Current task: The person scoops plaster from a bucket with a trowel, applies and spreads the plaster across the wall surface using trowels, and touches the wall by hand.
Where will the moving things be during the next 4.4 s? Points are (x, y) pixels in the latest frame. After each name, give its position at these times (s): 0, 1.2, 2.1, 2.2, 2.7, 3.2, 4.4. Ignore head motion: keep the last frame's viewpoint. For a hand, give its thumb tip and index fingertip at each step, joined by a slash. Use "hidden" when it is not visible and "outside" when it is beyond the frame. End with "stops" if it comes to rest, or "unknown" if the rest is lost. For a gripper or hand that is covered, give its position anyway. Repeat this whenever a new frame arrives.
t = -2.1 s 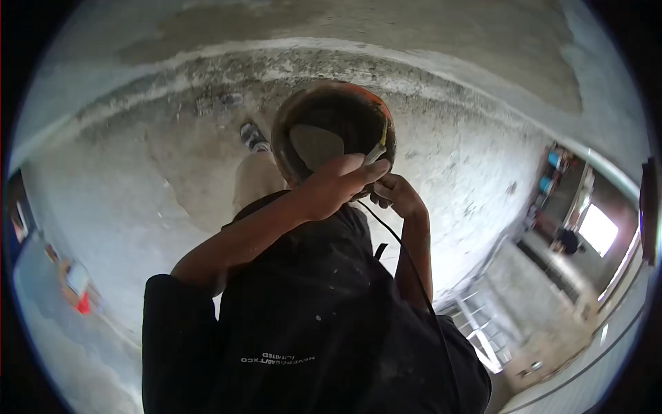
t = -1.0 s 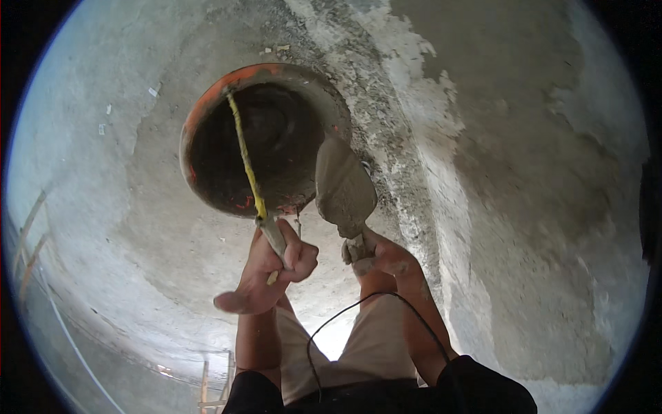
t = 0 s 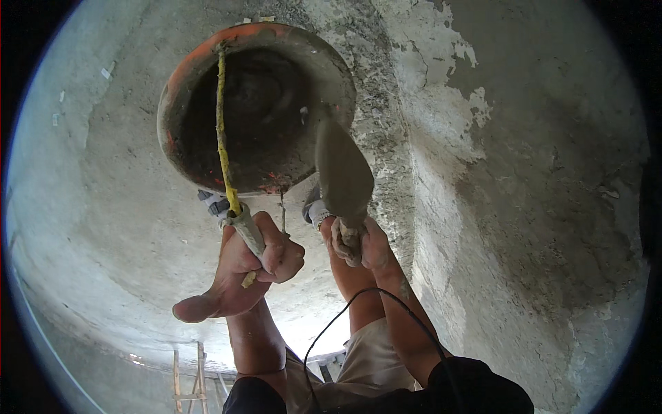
orange bucket with yellow handle: (257, 109) (272, 121) (307, 125) (308, 126) (300, 138) (281, 126) (283, 138)
plaster-coated trowel: (345, 186) (320, 162) (464, 135) (458, 133) (455, 134) (426, 127) (436, 148)
left hand: (169, 322)/(270, 265) (166, 301)/(269, 261) (182, 277)/(264, 240) (182, 277)/(265, 241) (181, 268)/(278, 227) (172, 268)/(262, 230) (183, 265)/(264, 227)
right hand: (365, 209)/(334, 225) (348, 201)/(357, 187) (436, 163)/(445, 162) (437, 166)/(443, 164) (432, 174)/(436, 172) (414, 165)/(414, 167) (424, 186)/(422, 187)

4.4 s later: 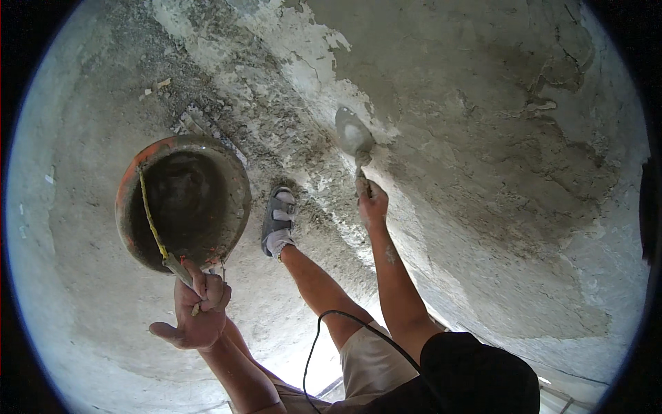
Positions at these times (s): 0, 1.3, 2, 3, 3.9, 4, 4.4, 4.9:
orange bucket with yellow handle: (183, 204) (162, 218) (143, 266) (142, 248) (220, 178) (223, 173) (241, 160) (249, 164)
plaster-coated trowel: (357, 143) (339, 182) (200, 208) (177, 231) (270, 219) (273, 217) (303, 211) (297, 213)
left hand: (145, 335)/(198, 285) (141, 344)/(202, 295) (182, 346)/(235, 302) (205, 338)/(248, 296) (191, 299)/(259, 256) (189, 296)/(255, 252) (187, 269)/(251, 234) (196, 267)/(258, 240)
right hand: (358, 184)/(359, 185) (338, 215)/(340, 218) (232, 222)/(230, 205) (213, 226)/(211, 228) (299, 260)/(291, 246) (300, 256)/(294, 248) (318, 240)/(309, 240) (330, 240)/(313, 251)

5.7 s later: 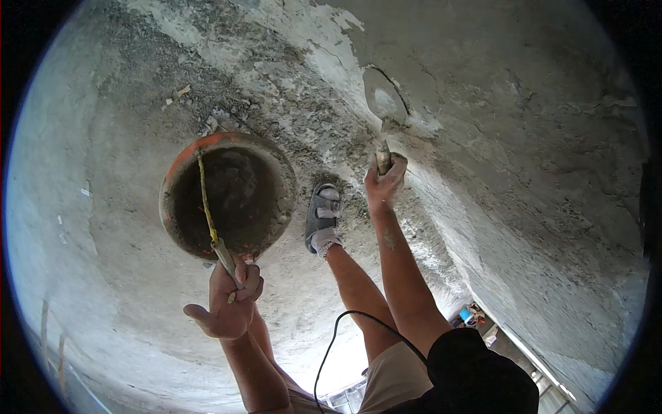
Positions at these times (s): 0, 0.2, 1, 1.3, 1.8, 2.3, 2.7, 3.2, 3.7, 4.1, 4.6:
orange bucket with yellow handle: (229, 197) (220, 201) (190, 216) (181, 223) (178, 229) (176, 238) (141, 396) outside outside outside outside
plaster-coated trowel: (386, 109) (378, 130) (396, 148) (384, 90) (396, 124) (394, 141) (396, 211) (354, 329) (321, 312) (278, 324) (227, 357)
left hand: (172, 312)/(240, 274) (167, 317)/(233, 277) (159, 327)/(217, 290) (155, 331)/(210, 294) (155, 337)/(207, 295) (152, 339)/(206, 292) outside outside outside outside outside
right hand: (375, 162)/(393, 155) (371, 180)/(386, 175) (387, 197)/(402, 195) (378, 144)/(395, 142) (392, 178)/(407, 176) (385, 185)/(401, 188) (405, 266)/(417, 259) (422, 357)/(426, 330) (358, 338)/(357, 314) (310, 346)/(304, 319) (259, 374)/(245, 354)

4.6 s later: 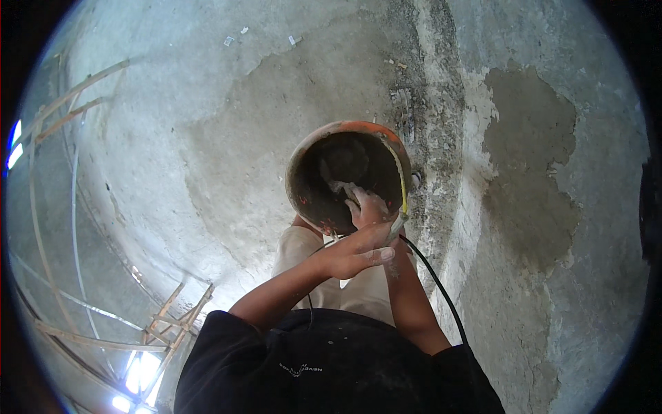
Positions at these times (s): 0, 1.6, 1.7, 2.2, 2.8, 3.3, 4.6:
orange bucket with yellow handle: (349, 178) (413, 119) (410, 117) (390, 117) (402, 121) (413, 132) (416, 126)
plaster-coated trowel: (341, 178) (402, 174) (399, 173) (379, 175) (406, 176) (396, 174) (468, 180)
left hand: (394, 254)/(391, 249) (364, 123)/(385, 146) (363, 123)/(383, 145) (344, 126)/(373, 140) (355, 137)/(386, 155) (374, 140)/(393, 161) (380, 130)/(396, 151)
right hand: (348, 202)/(352, 186) (412, 202)/(405, 192) (410, 201)/(403, 192) (394, 199)/(388, 190) (403, 200)/(392, 193) (396, 200)/(400, 189) (454, 196)/(463, 197)

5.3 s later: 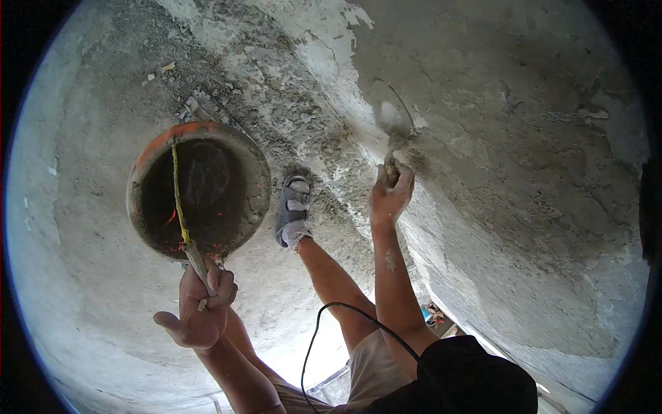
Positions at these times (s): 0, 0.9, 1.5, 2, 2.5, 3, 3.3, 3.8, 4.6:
orange bucket with yellow handle: (199, 191) (191, 201) (178, 209) (176, 209) (159, 223) (164, 230) (170, 245) (184, 200) (232, 185)
plaster-coated trowel: (393, 122) (393, 153) (383, 127) (404, 120) (316, 186) (215, 214) (212, 241) (267, 214) (299, 230)
left hand: (144, 321)/(212, 277) (140, 333)/(204, 286) (134, 333)/(198, 287) (138, 329)/(202, 280) (161, 334)/(226, 281) (218, 334)/(249, 292) (230, 333)/(262, 292) (173, 345)/(238, 290) (190, 338)/(255, 277)
right hand: (380, 169)/(393, 163) (376, 189)/(387, 188) (371, 165)/(382, 163) (391, 159)/(404, 154) (344, 228)/(350, 203) (238, 215)/(237, 208) (248, 234)/(244, 226) (295, 251)/(291, 229) (310, 268)/(304, 249)

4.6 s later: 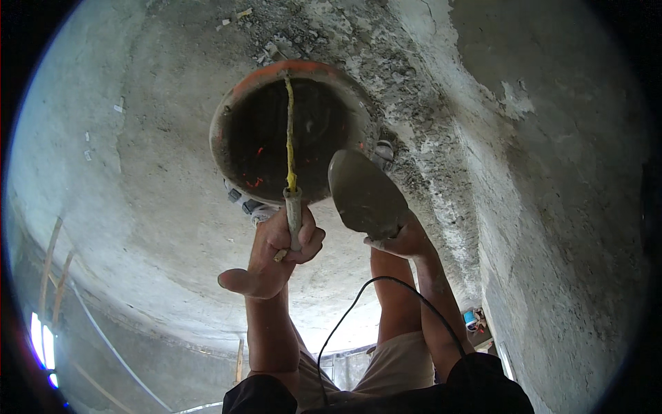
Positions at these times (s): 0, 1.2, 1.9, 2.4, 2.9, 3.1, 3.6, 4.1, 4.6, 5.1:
orange bucket with yellow handle: (293, 131) (372, 117) (296, 120) (265, 131) (249, 137) (244, 142) (252, 141) (232, 152) (235, 166) (245, 162)
plaster-coated trowel: (369, 197) (490, 120) (498, 115) (511, 124) (513, 129) (508, 127) (524, 125) (432, 142) (296, 154) (293, 183)
left hand: (203, 287)/(300, 238) (222, 267)/(355, 210) (180, 256)/(272, 177) (164, 274)/(254, 230) (162, 277)/(253, 198) (160, 279)/(251, 198) (166, 282)/(259, 201) (174, 283)/(263, 213) (270, 290)/(300, 251) (293, 287)/(323, 241)
right hand: (371, 241)/(371, 219) (462, 157)/(484, 163) (461, 143)/(476, 146) (473, 162)/(488, 165) (479, 170)/(494, 173) (475, 166)/(490, 171) (483, 163)/(499, 166) (433, 195)/(452, 186) (328, 171)/(323, 159) (347, 208)/(339, 189)

